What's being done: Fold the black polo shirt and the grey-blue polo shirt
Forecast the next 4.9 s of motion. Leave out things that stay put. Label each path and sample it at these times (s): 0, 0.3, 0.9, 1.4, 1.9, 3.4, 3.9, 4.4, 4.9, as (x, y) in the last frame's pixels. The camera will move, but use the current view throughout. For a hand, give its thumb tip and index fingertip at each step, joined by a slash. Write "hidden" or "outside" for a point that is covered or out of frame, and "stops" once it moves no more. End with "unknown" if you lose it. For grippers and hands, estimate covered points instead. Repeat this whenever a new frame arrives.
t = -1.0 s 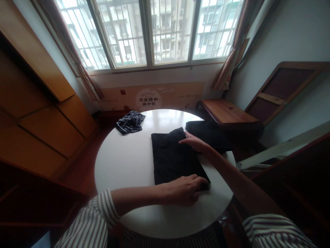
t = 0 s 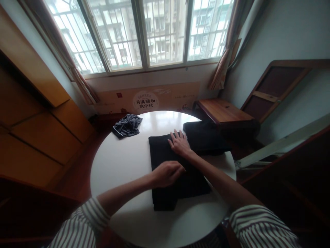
black polo shirt: (175, 165) (175, 165) (175, 165) (175, 165) (173, 166) (163, 149) (165, 147) (165, 148) (159, 134)
left hand: (182, 170)/(185, 170) (166, 138)/(165, 133) (152, 151)/(150, 145) (148, 165)/(150, 157) (160, 157)/(154, 147) (151, 137)/(149, 136) (153, 142)/(149, 135) (153, 143)/(151, 140) (148, 150)/(153, 142)
right hand: (169, 143)/(169, 135) (183, 179)/(178, 164) (198, 172)/(196, 166) (194, 164)/(194, 159) (182, 156)/(187, 158) (176, 140)/(179, 131) (175, 141)/(182, 130) (174, 145)/(173, 135) (185, 141)/(171, 135)

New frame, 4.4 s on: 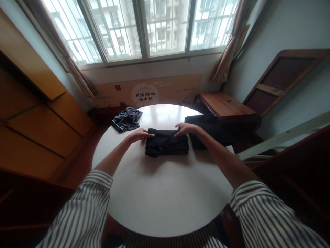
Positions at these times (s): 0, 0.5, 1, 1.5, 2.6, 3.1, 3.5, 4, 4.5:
black polo shirt: (167, 142) (162, 128) (164, 158) (168, 157) (166, 170) (197, 144) (210, 131) stops
left hand: (154, 137)/(152, 134) (149, 144)/(155, 136) (154, 150)/(156, 145) (157, 142)/(157, 143) (163, 160)/(165, 158) (186, 138)/(185, 133) (200, 122)/(200, 127) (189, 114)/(190, 115) (206, 124)/(205, 121)
right hand: (175, 139)/(174, 129) (187, 135)/(173, 129) (177, 153)/(169, 144) (182, 139)/(180, 138) (178, 150)/(180, 148) (202, 115)/(203, 116) (209, 111)/(210, 108) (200, 139)/(196, 130) (210, 122)/(207, 116)

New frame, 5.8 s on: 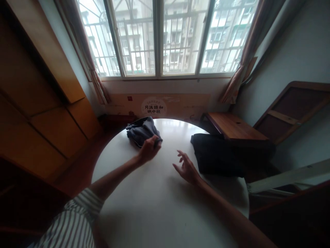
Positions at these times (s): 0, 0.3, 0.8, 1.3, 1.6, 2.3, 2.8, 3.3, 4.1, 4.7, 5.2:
grey-blue polo shirt: (143, 132) (165, 175) (165, 184) (159, 183) (157, 182) (155, 159) (158, 168) (159, 172) (159, 158) (155, 158) (155, 172)
left hand: (159, 143)/(160, 142) (166, 166)/(167, 167) (143, 159)/(139, 167) (134, 198)/(143, 183) (132, 180)/(129, 186) (144, 153)/(141, 148) (125, 142)/(127, 142) (153, 147)/(151, 141) (153, 150)/(155, 150) (131, 182)/(137, 182) (122, 168)/(115, 183)
right hand: (175, 165)/(175, 155) (176, 169)/(171, 163) (187, 160)/(183, 157) (187, 208)/(175, 188) (184, 201)/(178, 204) (157, 189)/(158, 180) (180, 208)/(179, 216) (160, 161)/(160, 153) (161, 198)/(158, 193) (175, 182)/(172, 187) (182, 173)/(179, 178)

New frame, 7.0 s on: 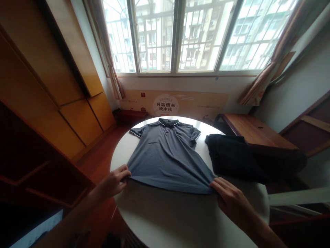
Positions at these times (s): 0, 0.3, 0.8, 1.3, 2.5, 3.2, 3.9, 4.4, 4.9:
grey-blue polo shirt: (167, 155) (169, 169) (169, 169) (169, 169) (169, 169) (169, 169) (171, 166) (173, 164) (172, 162)
left hand: (125, 181)/(131, 180) (129, 185)/(131, 186) (164, 133)/(163, 129) (164, 130)/(163, 126) (162, 128)/(161, 126) (150, 128)/(151, 126) unknown
right hand: (221, 195)/(208, 194) (212, 210)/(203, 209) (148, 164)/(145, 154) (177, 134)/(176, 134) (163, 141)/(163, 140) (138, 209)/(134, 182) unknown

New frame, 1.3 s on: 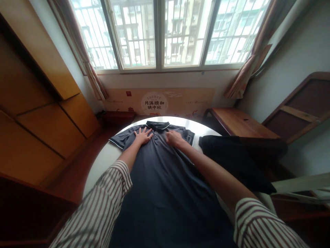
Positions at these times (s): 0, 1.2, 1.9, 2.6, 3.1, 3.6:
left hand: (153, 134)/(151, 129) (149, 132)/(149, 130) (136, 134)/(137, 131) unknown
right hand: (167, 139)/(166, 138) (151, 149)/(152, 147) outside/(111, 224) unknown

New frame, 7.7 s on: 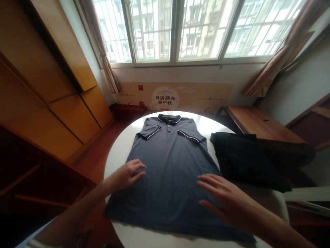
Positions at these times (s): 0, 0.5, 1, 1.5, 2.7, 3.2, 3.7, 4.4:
grey-blue polo shirt: (169, 165) (170, 164) (170, 161) (170, 158) (171, 141) (170, 156) stops
left hand: (143, 172)/(148, 168) (104, 209)/(125, 201) unknown
right hand: (202, 198)/(193, 182) (247, 231)/(225, 218) unknown

